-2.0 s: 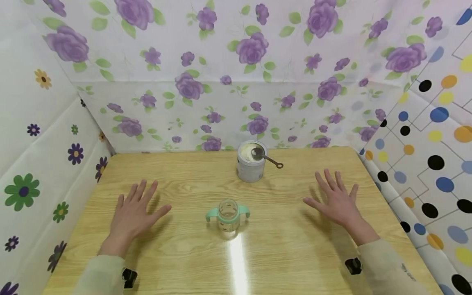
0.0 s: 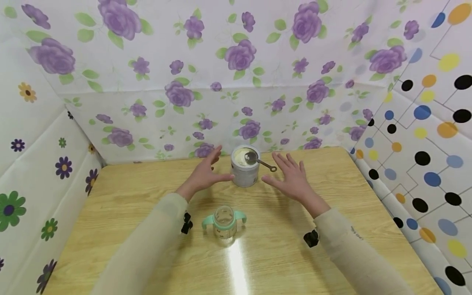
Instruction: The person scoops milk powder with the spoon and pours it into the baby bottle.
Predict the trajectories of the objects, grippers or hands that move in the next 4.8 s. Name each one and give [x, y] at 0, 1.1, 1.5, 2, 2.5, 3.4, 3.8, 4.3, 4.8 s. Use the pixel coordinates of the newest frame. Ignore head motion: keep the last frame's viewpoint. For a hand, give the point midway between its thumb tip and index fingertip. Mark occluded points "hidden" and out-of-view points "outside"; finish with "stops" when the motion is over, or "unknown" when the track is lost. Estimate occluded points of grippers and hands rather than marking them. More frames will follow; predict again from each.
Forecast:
dark metal spoon with ring handle: [259, 161] [259, 161] [259, 161] [260, 161] [261, 158] [259, 153] stops
left hand: [225, 159] [238, 161] stops
right hand: [265, 165] [263, 164] [262, 163] [260, 164] [264, 158] [262, 145] stops

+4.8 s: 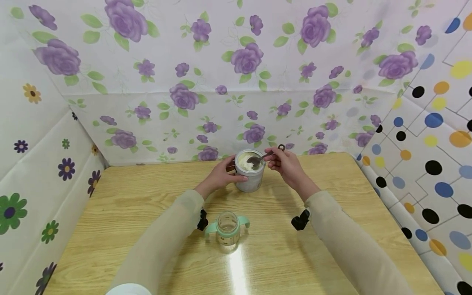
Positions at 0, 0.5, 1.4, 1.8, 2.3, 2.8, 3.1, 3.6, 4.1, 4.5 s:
dark metal spoon with ring handle: [263, 158] [264, 159] [257, 156] [254, 163] [260, 160] stops
right hand: [265, 149] [266, 151] [256, 151] [252, 158] [260, 155] [266, 153] stops

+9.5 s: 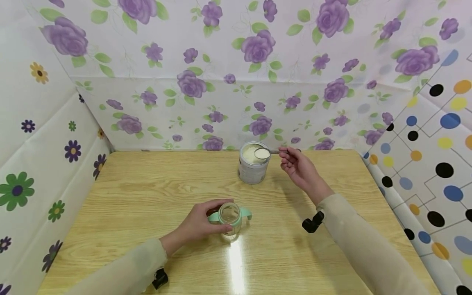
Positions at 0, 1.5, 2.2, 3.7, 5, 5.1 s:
dark metal spoon with ring handle: [274, 152] [246, 194] [241, 201] [238, 209] [245, 198] [245, 199]
right hand: [281, 147] [250, 184] [240, 194] [237, 202] [247, 189] [247, 189]

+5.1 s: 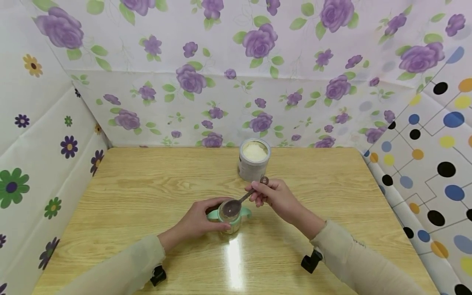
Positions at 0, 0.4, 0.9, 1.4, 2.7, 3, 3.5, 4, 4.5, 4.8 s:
dark metal spoon with ring handle: [245, 197] [251, 185] [271, 162] [276, 149] [270, 147] [264, 148] [256, 154] [264, 154] [271, 152] [270, 152]
left hand: [230, 211] [228, 209] [230, 181] [236, 155] [249, 155] stops
right hand: [247, 187] [257, 174] [278, 155] [284, 144] [269, 144] [263, 144] [255, 153] [266, 149] [276, 149] [277, 149]

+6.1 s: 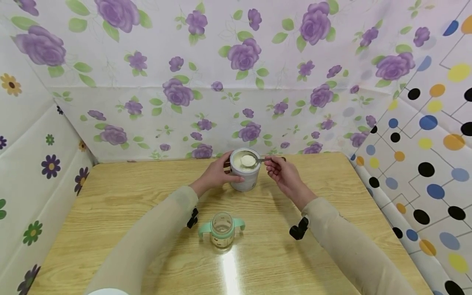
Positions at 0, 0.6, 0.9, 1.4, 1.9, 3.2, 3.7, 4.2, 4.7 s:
dark metal spoon with ring handle: [260, 161] [262, 159] [262, 159] [261, 160] [261, 160] [259, 159] [259, 158] [258, 158] [247, 180]
left hand: [239, 163] [239, 163] [239, 163] [239, 164] [233, 163] [216, 217] [222, 223] stops
right hand: [266, 156] [267, 155] [267, 156] [265, 156] [265, 156] [265, 155] [264, 153] [265, 153] [253, 173]

